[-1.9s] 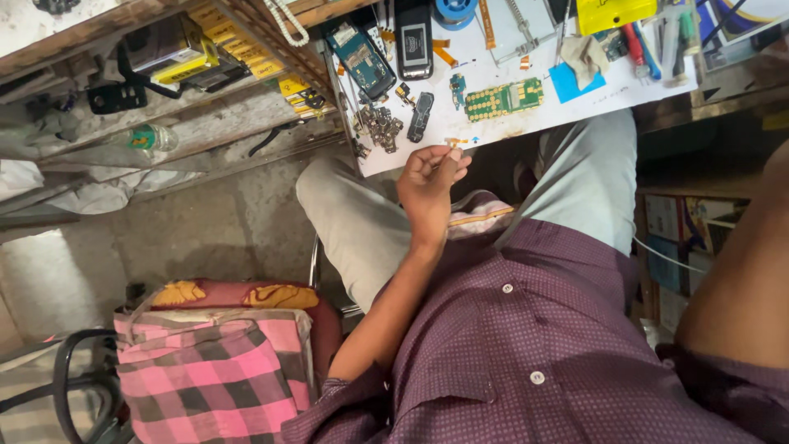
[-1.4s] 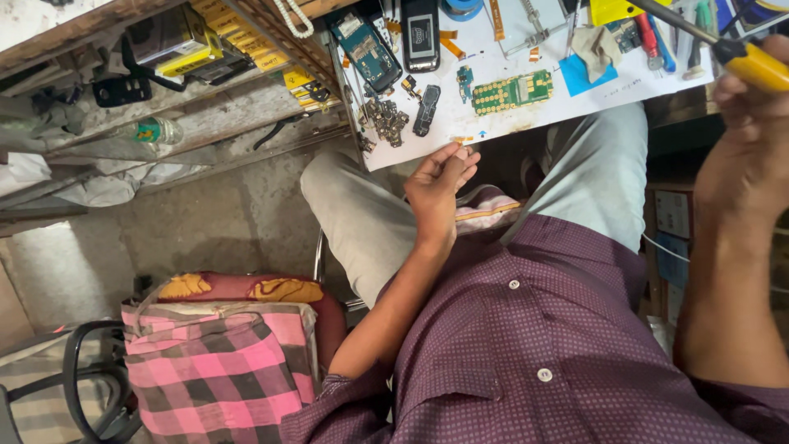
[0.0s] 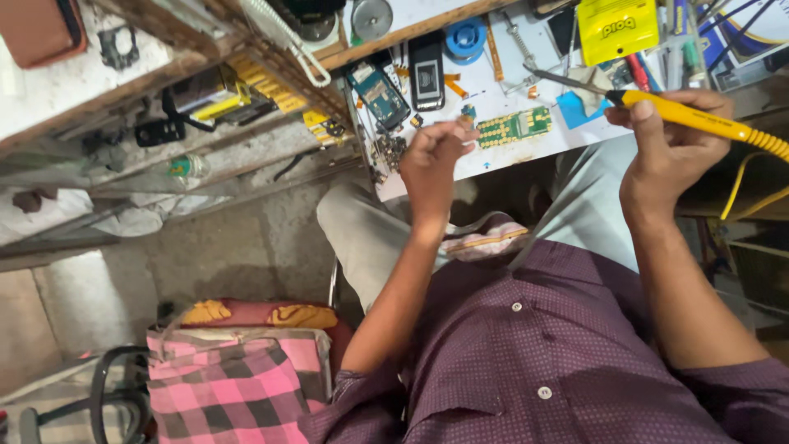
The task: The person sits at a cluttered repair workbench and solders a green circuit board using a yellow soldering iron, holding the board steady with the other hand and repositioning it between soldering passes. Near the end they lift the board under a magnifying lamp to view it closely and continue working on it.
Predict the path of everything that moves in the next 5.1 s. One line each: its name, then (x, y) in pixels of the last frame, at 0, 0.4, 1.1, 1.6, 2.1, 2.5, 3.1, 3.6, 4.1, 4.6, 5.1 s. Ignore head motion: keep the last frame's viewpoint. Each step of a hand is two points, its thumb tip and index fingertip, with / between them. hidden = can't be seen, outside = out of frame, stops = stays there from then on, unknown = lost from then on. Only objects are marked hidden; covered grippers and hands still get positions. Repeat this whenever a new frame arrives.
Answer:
yellow soldering iron: (666, 110) (700, 137) (693, 137) (681, 128) (652, 136) (650, 138) (646, 137) (646, 137) (679, 131) (704, 146) (702, 148)
blue solder wire spool: (465, 39) (465, 39) (464, 53) (486, 103) (486, 131) (488, 130) (490, 130) (490, 131) (474, 102) (464, 30) (458, 31)
small orange flex cable: (467, 121) (448, 45) (465, 52) (479, 59) (488, 94) (488, 94) (491, 95) (491, 95) (477, 59) hidden hidden
left hand: (457, 135)/(456, 128) (452, 66)/(451, 48) (475, 70)/(459, 27) (493, 126)/(484, 64) (496, 153)/(490, 98) (497, 154)/(491, 99) (499, 155)/(493, 101) (500, 155)/(494, 101) (484, 122)/(480, 62) (480, 29)/(468, 9) (476, 36)/(462, 12)
right hand: (645, 100)/(675, 103) (678, 129)/(709, 129) (667, 130)/(686, 127) (670, 116)/(676, 115) (649, 127)/(651, 127) (643, 129)/(646, 129) (641, 128)/(644, 129) (640, 130)/(644, 130) (676, 122)/(682, 123) (706, 138)/(705, 142) (702, 143)/(703, 142)

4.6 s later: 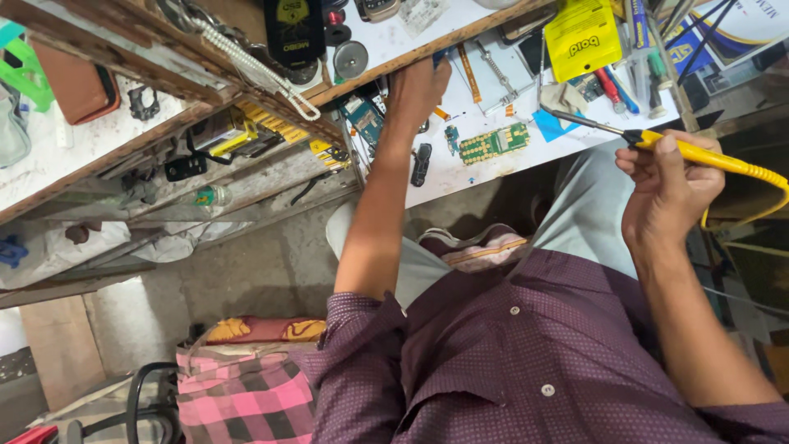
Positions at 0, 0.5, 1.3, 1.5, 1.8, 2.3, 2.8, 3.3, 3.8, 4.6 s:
yellow soldering iron: (672, 147) (670, 148) (605, 157) (593, 163) (580, 172) (561, 186) (551, 186) (549, 186) (548, 185) (585, 216)
left hand: (451, 56)/(440, 39) (449, 62)/(436, 42) (452, 186)/(450, 178) (458, 192)/(457, 182) (462, 196)/(459, 185) (456, 197)/(452, 186) (453, 197)/(449, 186) (452, 198)/(448, 186) (452, 197)/(448, 185) (445, 198)/(442, 189)
right hand: (670, 139)/(674, 142) (667, 144)/(672, 143) (588, 159)/(609, 145) (573, 165)/(593, 151) (559, 174)/(578, 159) (530, 186)/(549, 178) (521, 189)/(539, 180) (518, 187)/(535, 179) (517, 187)/(533, 179) (550, 209)/(568, 185)

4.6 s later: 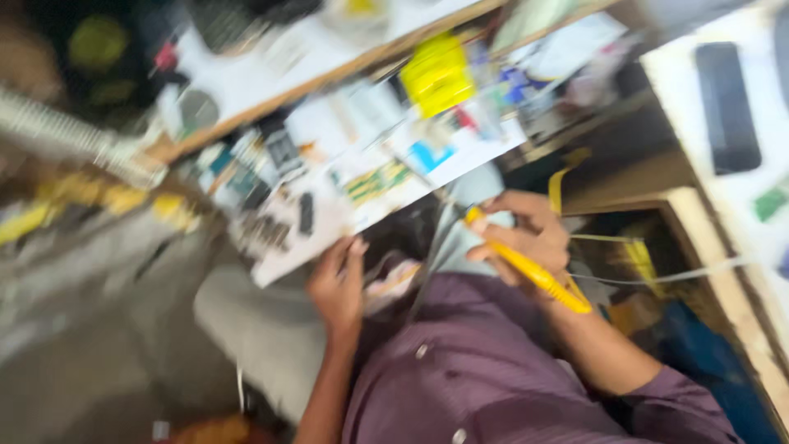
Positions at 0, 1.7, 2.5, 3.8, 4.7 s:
yellow soldering iron: (503, 249) hidden hidden (569, 224) (532, 232)
small orange flex cable: (346, 231) (355, 232) (356, 226) (433, 178) (425, 181)
left hand: (356, 245)/(350, 236) (362, 250)/(358, 239) (362, 246)/(354, 235) (425, 197)/(427, 185) (418, 201)/(420, 189)
right hand: (470, 246)/(483, 224) (491, 192)/(521, 152) (485, 207)/(507, 176) (537, 217)/(553, 204) (497, 218)/(507, 209)

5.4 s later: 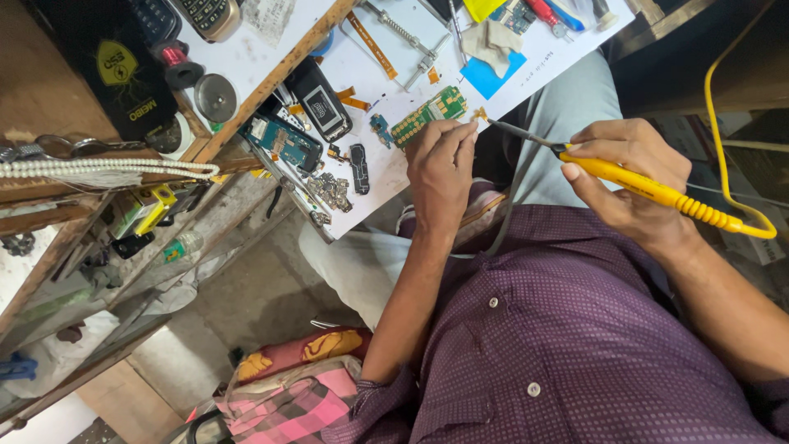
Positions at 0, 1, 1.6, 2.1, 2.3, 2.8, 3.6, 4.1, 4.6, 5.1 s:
yellow soldering iron: (613, 173) (610, 172) (610, 173) (626, 169) (629, 162) (627, 164) (614, 164) (612, 164) (607, 161) (604, 160)
left hand: (474, 135)/(472, 126) (476, 138)/(473, 127) (481, 141)/(477, 123) (479, 142)/(478, 122) (490, 140)/(481, 124) (493, 139)/(483, 123) (475, 147)/(483, 120) stops
right hand: (566, 159)/(577, 150) (564, 158)/(575, 148) (561, 157)/(573, 146) (575, 148)/(590, 139) (581, 144)/(600, 135) (578, 146)/(595, 137) (565, 151)/(577, 141) (563, 149)/(575, 141) (558, 150)/(570, 140) (555, 150)/(568, 140)

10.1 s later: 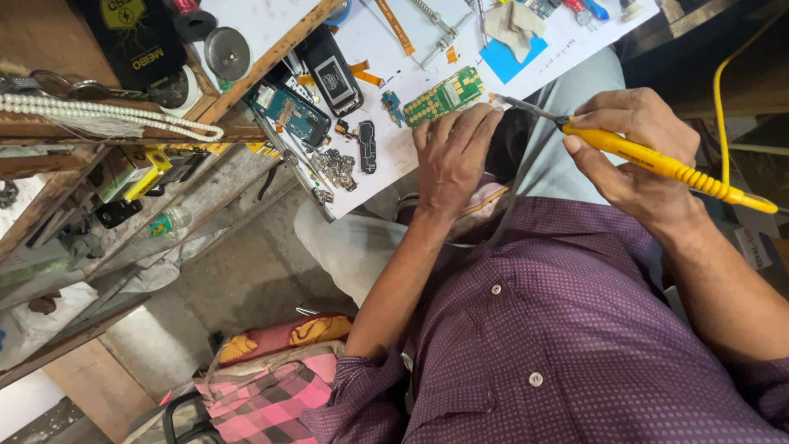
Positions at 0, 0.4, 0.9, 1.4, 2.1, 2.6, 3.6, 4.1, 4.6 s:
yellow soldering iron: (616, 146) (614, 146) (611, 145) (683, 129) (631, 151) (632, 148) (627, 149) stops
right hand: (567, 132)/(579, 120) (564, 131)/(578, 120) (562, 129)/(576, 116) (634, 118)/(654, 106) (581, 136)/(596, 128) (580, 134)/(597, 125) (577, 135)/(591, 127) stops

